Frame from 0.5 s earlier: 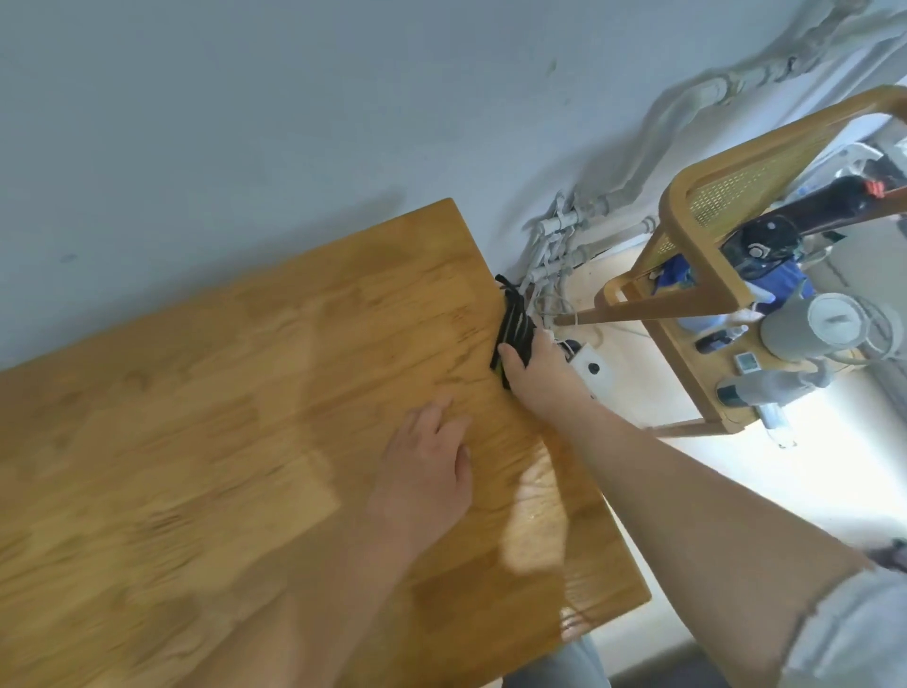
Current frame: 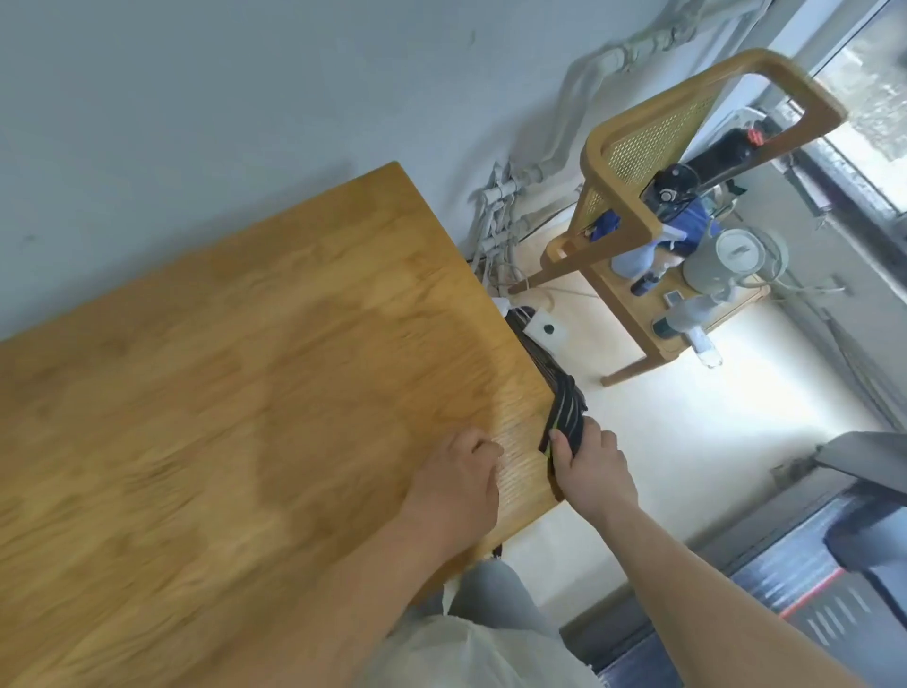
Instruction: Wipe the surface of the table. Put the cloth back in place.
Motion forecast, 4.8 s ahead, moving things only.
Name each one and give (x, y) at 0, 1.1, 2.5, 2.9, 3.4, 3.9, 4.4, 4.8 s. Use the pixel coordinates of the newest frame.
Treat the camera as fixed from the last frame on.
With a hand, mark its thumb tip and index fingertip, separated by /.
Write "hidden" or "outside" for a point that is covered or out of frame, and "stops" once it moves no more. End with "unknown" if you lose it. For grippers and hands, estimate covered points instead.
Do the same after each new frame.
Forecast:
dark grey and green cloth: (565, 416) (571, 486) outside outside outside outside outside outside
left hand: (490, 465)/(499, 453) (397, 588)/(402, 552) outside outside outside outside outside outside
right hand: (555, 432)/(580, 422) (529, 503)/(574, 508) (228, 678)/outside outside outside outside outside outside

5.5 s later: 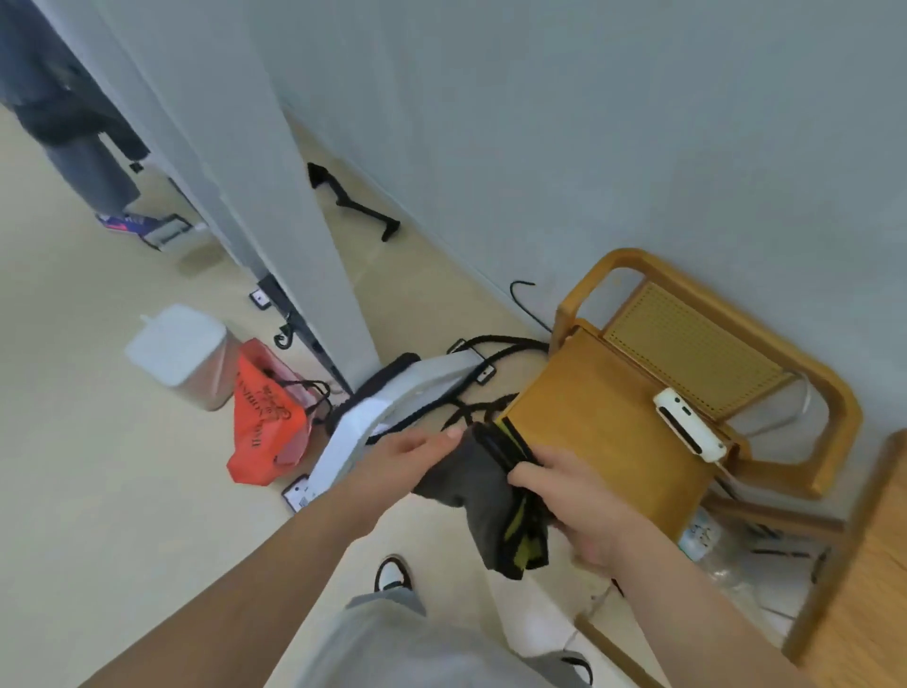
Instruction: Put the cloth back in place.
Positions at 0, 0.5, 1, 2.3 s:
dark grey and green cloth: (495, 494) (292, 400) (143, 370) (12, 282)
left hand: (462, 425)/(462, 448) (275, 388)/(281, 367) (109, 368)/(119, 350) (1, 293)/(17, 275)
right hand: (510, 480)/(493, 472) (309, 363)/(305, 366) (161, 342)/(152, 345) (28, 258)/(23, 267)

